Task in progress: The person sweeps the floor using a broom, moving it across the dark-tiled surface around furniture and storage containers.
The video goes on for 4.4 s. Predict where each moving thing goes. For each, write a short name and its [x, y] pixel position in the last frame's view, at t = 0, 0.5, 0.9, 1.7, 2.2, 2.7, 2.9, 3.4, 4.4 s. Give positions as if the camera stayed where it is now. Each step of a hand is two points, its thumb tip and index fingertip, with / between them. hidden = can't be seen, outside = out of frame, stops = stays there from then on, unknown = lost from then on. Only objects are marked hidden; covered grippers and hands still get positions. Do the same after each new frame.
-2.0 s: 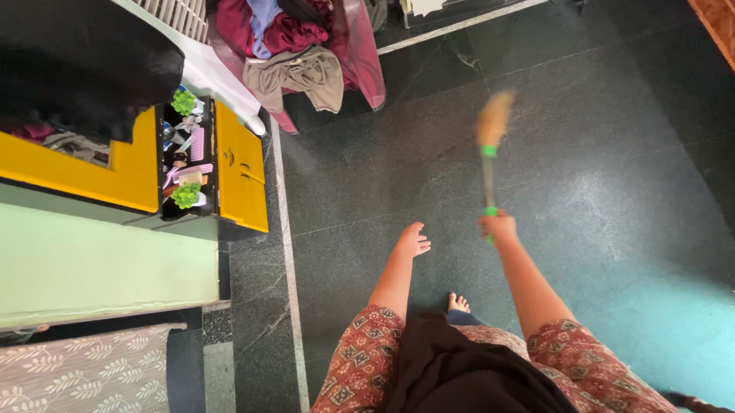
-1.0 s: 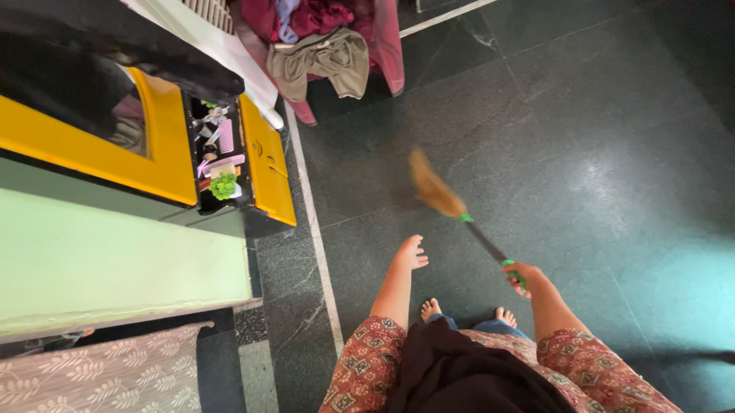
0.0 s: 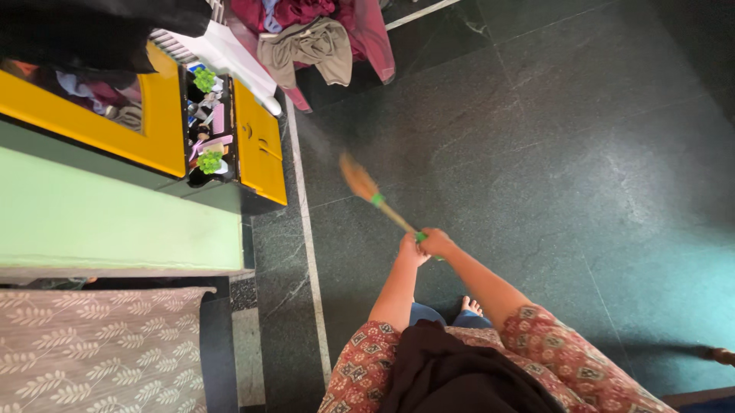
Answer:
grass broom with green-trimmed handle: [378, 201] [428, 215] [557, 205] [321, 267] [418, 249] [424, 217] [359, 254] [407, 261] [366, 223]
left hand: [413, 228]/[422, 233] [451, 239]/[458, 247] [432, 231]/[436, 232] [368, 258]/[378, 265] [445, 281]/[443, 290] [447, 260]/[456, 264] [413, 263]/[422, 266] [438, 285]/[440, 290] [404, 231]/[410, 236]
right hand: [418, 244]/[416, 236] [460, 250]/[460, 255] [524, 237]/[528, 241] [366, 281]/[370, 284] [420, 288]/[418, 295] [435, 280]/[441, 274] [415, 290]/[416, 286] [420, 299]/[418, 306] [393, 253]/[396, 259]

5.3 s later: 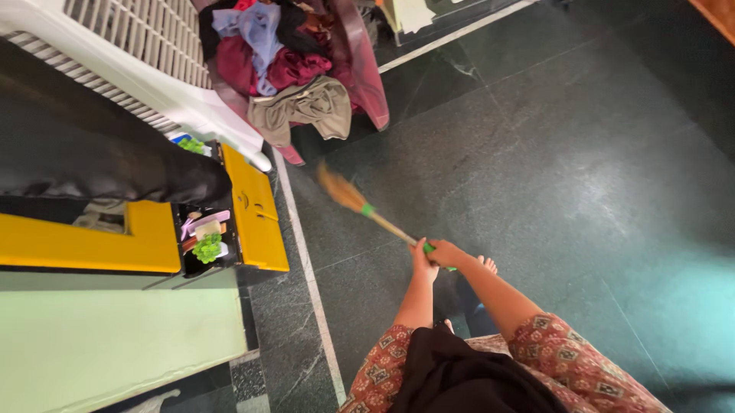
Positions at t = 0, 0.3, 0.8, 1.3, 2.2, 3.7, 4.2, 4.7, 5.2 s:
grass broom with green-trimmed handle: [367, 211] [394, 241] [513, 135] [406, 140] [497, 77] [456, 34] [462, 86] [546, 34] [439, 157]
left hand: [423, 234]/[415, 231] [439, 239]/[442, 242] [494, 181]/[495, 189] [459, 163]/[450, 164] [509, 133]/[503, 126] [501, 75]/[494, 78] [510, 120]/[511, 130] [543, 97]/[538, 94] [493, 174]/[490, 179]
right hand: [424, 255]/[422, 246] [434, 262]/[436, 266] [470, 187]/[474, 188] [454, 176]/[450, 176] [484, 143]/[489, 140] [483, 91]/[484, 88] [491, 122]/[491, 133] [514, 111]/[522, 110] [478, 193]/[478, 190]

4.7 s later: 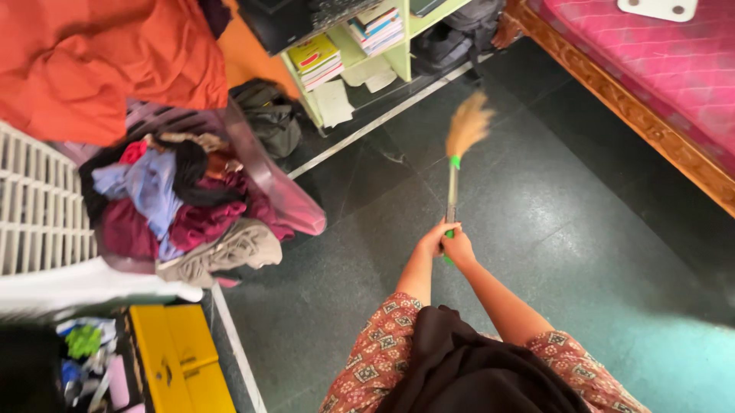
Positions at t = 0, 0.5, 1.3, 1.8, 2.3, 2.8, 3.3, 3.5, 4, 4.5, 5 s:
grass broom with green-trimmed handle: [455, 162] [381, 282] [378, 279] [311, 396] [426, 312] [538, 322] [341, 396] outside [415, 382] [475, 343] [337, 388]
left hand: [464, 222]/[461, 214] [437, 293]/[437, 293] [418, 325]/[410, 316] [360, 372]/[370, 368] [431, 351]/[440, 351] [429, 374]/[431, 367] [391, 399]/[404, 395] outside [396, 412]/[402, 405] [400, 396]/[405, 389] [368, 396]/[394, 384]
right hand: [442, 233]/[451, 227] [424, 321]/[425, 311] [400, 341]/[407, 333] [361, 407]/[364, 406] [448, 360]/[451, 365] [507, 365]/[512, 366] outside outside outside [431, 369]/[435, 368] [385, 398]/[388, 399]

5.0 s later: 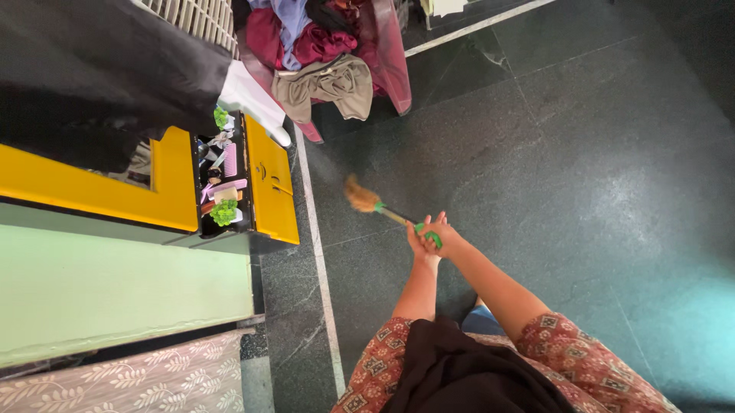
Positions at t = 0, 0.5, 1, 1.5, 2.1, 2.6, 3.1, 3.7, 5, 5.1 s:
grass broom with green-trimmed handle: [379, 206] [463, 167] [420, 145] [464, 158] [449, 100] [445, 133] [556, 68] [463, 56] outside outside
left hand: [406, 217]/[431, 213] [454, 197]/[464, 199] [445, 179]/[446, 183] [473, 182]/[476, 188] [475, 140]/[466, 137] [475, 141]/[470, 147] [524, 101]/[517, 98] [498, 68]/[486, 69] [511, 28]/[504, 35] [533, 40]/[520, 46]
right hand: [420, 224]/[422, 226] [446, 203]/[446, 208] [440, 192]/[440, 194] [459, 188]/[457, 193] [472, 150]/[471, 150] [472, 150]/[474, 155] [506, 108]/[512, 114] [490, 82]/[489, 89] [501, 39]/[497, 43] [524, 43]/[522, 48]

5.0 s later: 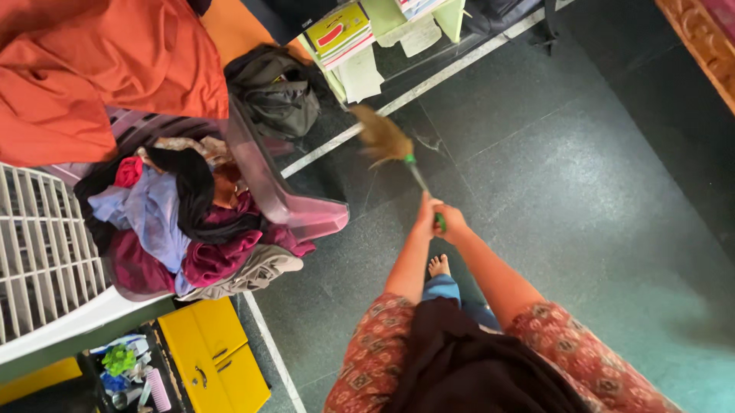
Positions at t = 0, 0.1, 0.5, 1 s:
grass broom with green-trimmed handle: [410, 159] [441, 157] [526, 167] [483, 136]
left hand: [438, 191]/[436, 188] [465, 199]/[456, 194] [500, 218]/[498, 201] [456, 230]/[455, 206]
right hand: [431, 207]/[429, 209] [456, 207]/[455, 211] [486, 218]/[487, 216] [441, 239]/[456, 223]

